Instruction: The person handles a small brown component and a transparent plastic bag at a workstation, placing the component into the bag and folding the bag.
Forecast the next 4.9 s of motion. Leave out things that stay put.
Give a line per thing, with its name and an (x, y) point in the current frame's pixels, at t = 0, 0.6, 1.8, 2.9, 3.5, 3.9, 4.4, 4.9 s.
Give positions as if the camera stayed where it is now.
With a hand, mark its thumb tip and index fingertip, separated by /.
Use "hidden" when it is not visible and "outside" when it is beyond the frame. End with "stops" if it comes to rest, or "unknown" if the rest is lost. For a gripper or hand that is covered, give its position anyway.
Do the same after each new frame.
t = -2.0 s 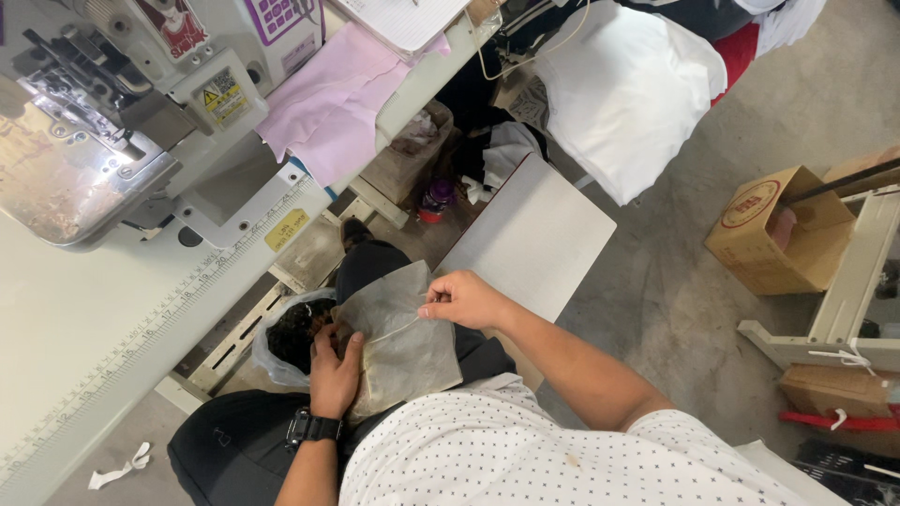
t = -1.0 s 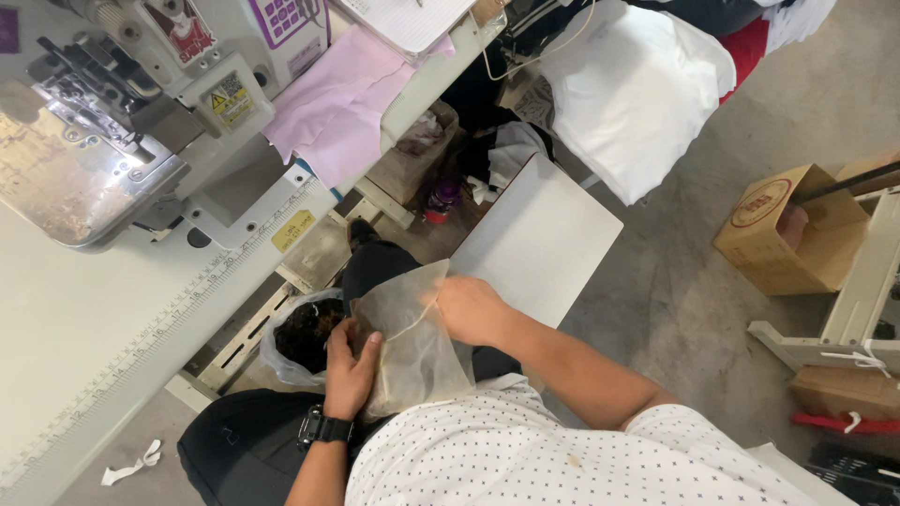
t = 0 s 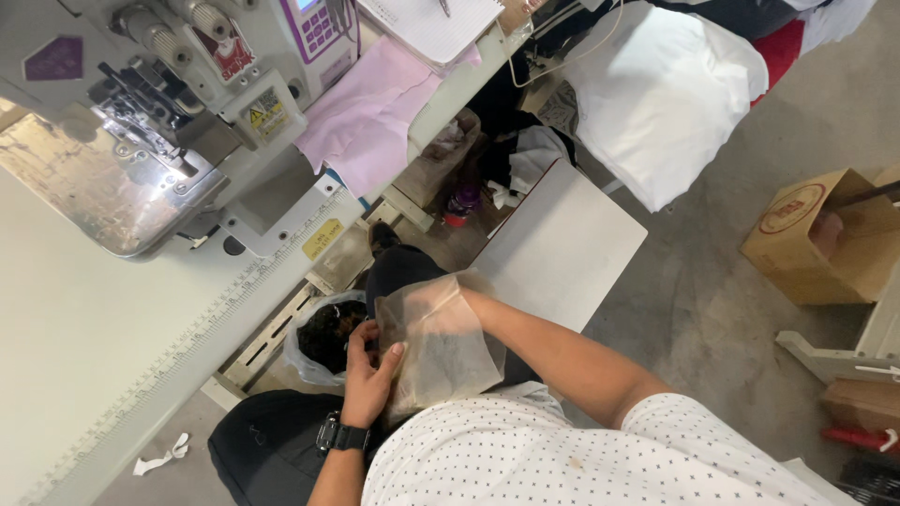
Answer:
left hand: (399, 355)/(379, 330) (397, 356)/(377, 337) (394, 353)/(383, 336) (419, 381)/(382, 327) (423, 389)/(383, 327) stops
right hand: (406, 343)/(419, 345) (411, 344)/(416, 349) (395, 361)/(399, 352) (400, 359)/(406, 344) (404, 343)/(397, 342) (407, 347)/(399, 326) (408, 347)/(412, 361) (406, 352)/(401, 352)

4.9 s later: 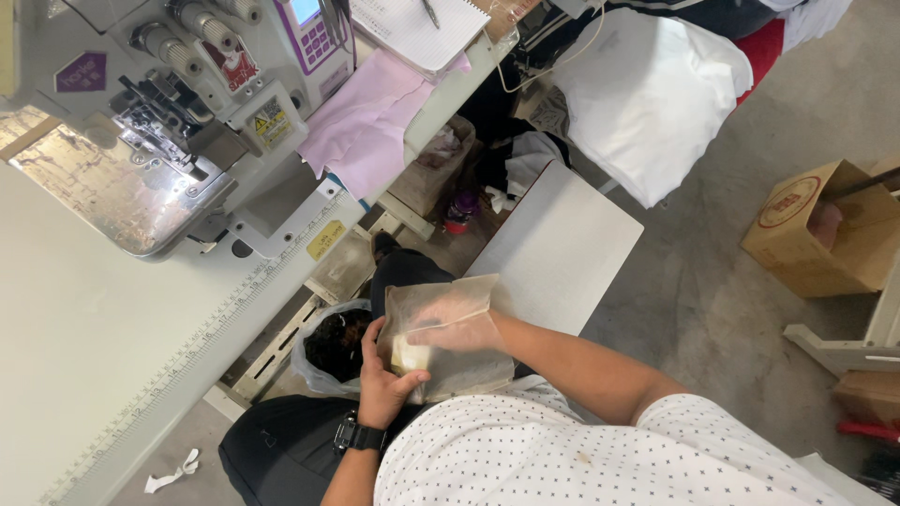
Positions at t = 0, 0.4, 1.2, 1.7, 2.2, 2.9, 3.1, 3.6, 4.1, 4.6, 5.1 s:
translucent plastic bag: (449, 340) (448, 339) (448, 338) (448, 339) (446, 339) (431, 330) (407, 331) (360, 341) (352, 350) (386, 347) (391, 342)
small yellowish pack: (409, 354) (411, 353) (413, 352) (412, 354) (411, 353) (394, 350) (374, 361) (334, 376) (326, 386) (355, 381) (360, 370)
left hand: (427, 383)/(385, 327) (430, 383)/(386, 326) (429, 380)/(384, 326) (429, 380)/(385, 326) (427, 383)/(383, 328) (422, 386)/(363, 331) (409, 396)/(344, 334) (376, 407)/(310, 354) (360, 418)/(299, 366) (389, 409)/(336, 360) (403, 398)/(345, 351)
right hand: (410, 344)/(405, 346) (414, 352)/(412, 353) (413, 352)/(430, 351) (412, 346)/(427, 353) (421, 356)/(429, 353) (400, 345)/(404, 336) (381, 356)/(383, 342) (329, 379)/(335, 374) (319, 363)/(331, 372) (356, 353)/(360, 358) (363, 366)/(370, 366)

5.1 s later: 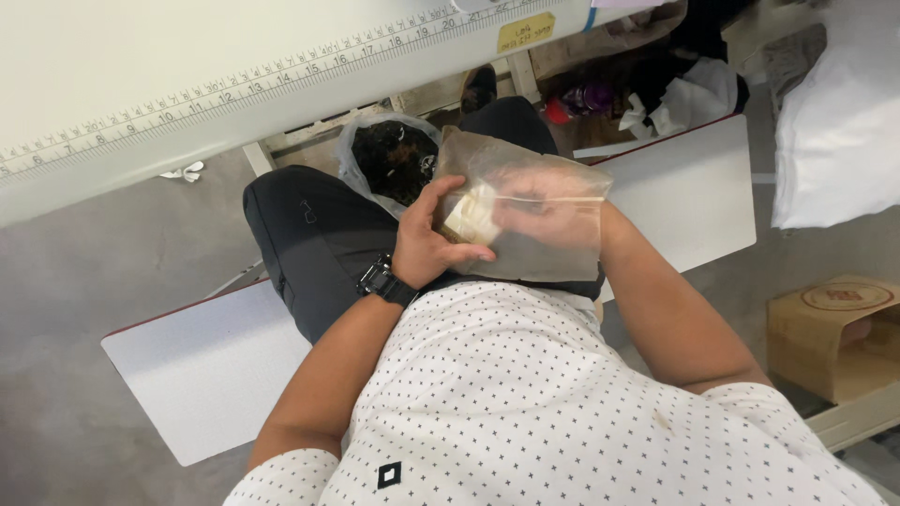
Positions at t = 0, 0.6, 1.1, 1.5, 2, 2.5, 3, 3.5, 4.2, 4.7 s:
translucent plastic bag: (523, 209) (520, 203) (524, 198) (523, 206) (520, 214) (528, 206) (524, 222) (521, 210) (508, 168) (496, 182)
small yellowish pack: (472, 216) (476, 211) (477, 210) (474, 213) (480, 213) (488, 216) (474, 232) (459, 225) (458, 214) (447, 249)
white cigarette: hidden hidden (559, 170) (521, 199) (522, 195) (524, 196) hidden hidden (604, 180) (637, 180)
left hand: (493, 268)/(460, 184) (493, 257)/(456, 177) (492, 251)/(456, 177) (491, 255)/(455, 177) (491, 249)/(458, 177) (459, 210)/(459, 174) (449, 197)/(447, 171) (472, 202)/(477, 199) (467, 198)/(462, 182) (443, 240)/(447, 209)
right hand: (488, 217)/(489, 220) (508, 183)/(504, 178) (565, 145)/(569, 152) (495, 211)/(490, 200) (494, 223)/(495, 189) (492, 227)/(491, 189) (480, 257)/(467, 220) (462, 233)/(464, 189) (564, 219)/(577, 163) (591, 208)/(581, 187)

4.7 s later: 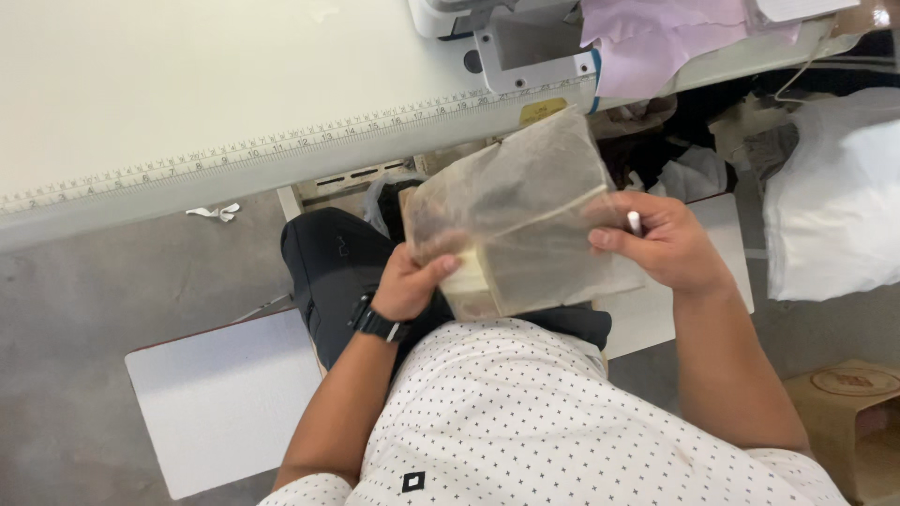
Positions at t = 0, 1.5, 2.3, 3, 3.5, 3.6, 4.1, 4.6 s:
translucent plastic bag: (513, 221) (479, 216) (508, 319) (491, 268) (478, 276) (475, 270) stops
white cigarette: (634, 222) (546, 240) (551, 285) (557, 259) (537, 276) (535, 273) stops
left hand: (463, 270)/(468, 244) (489, 251)/(489, 260) (499, 367)/(504, 311) (495, 285)/(496, 261) (491, 311)/(490, 272) (504, 311)/(498, 269) (496, 291)/(490, 258) (494, 292)/(487, 254)
right hand: (595, 245)/(587, 226) (513, 264)/(510, 254) (526, 301)/(511, 303) (509, 300)/(497, 260) (508, 320)/(498, 279) (500, 315)/(505, 292) (501, 326)/(515, 291) (496, 323)/(503, 289)

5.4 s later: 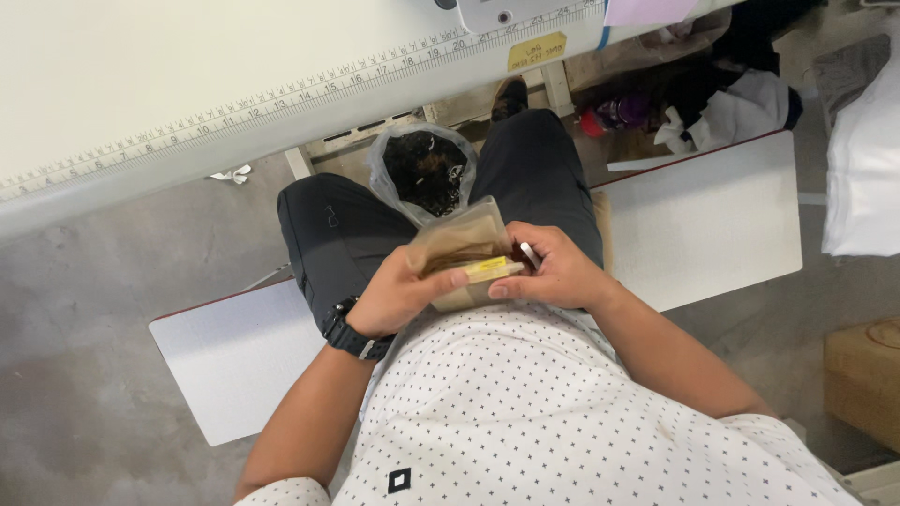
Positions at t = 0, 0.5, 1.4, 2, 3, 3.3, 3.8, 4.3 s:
translucent plastic bag: (463, 256) (473, 271) (483, 306) (457, 283) (402, 229) (362, 230) (243, 333) (346, 251)
white cigarette: (530, 256) (532, 256) (549, 283) (501, 254) (464, 201) (419, 196) (272, 276) (392, 205)
left hand: (489, 280)/(494, 250) (475, 285)/(476, 282) (475, 318)/(490, 288) (455, 300)/(459, 288) outside (21, 374)/(56, 344) (243, 349)/(249, 314) (123, 357)/(102, 370)
right hand: (491, 293)/(500, 268) (489, 308)/(485, 262) (506, 297)/(497, 288) (469, 265)/(472, 275) (426, 235)/(424, 215) (388, 234)/(386, 214) (264, 336)/(257, 313) (369, 255)/(365, 232)

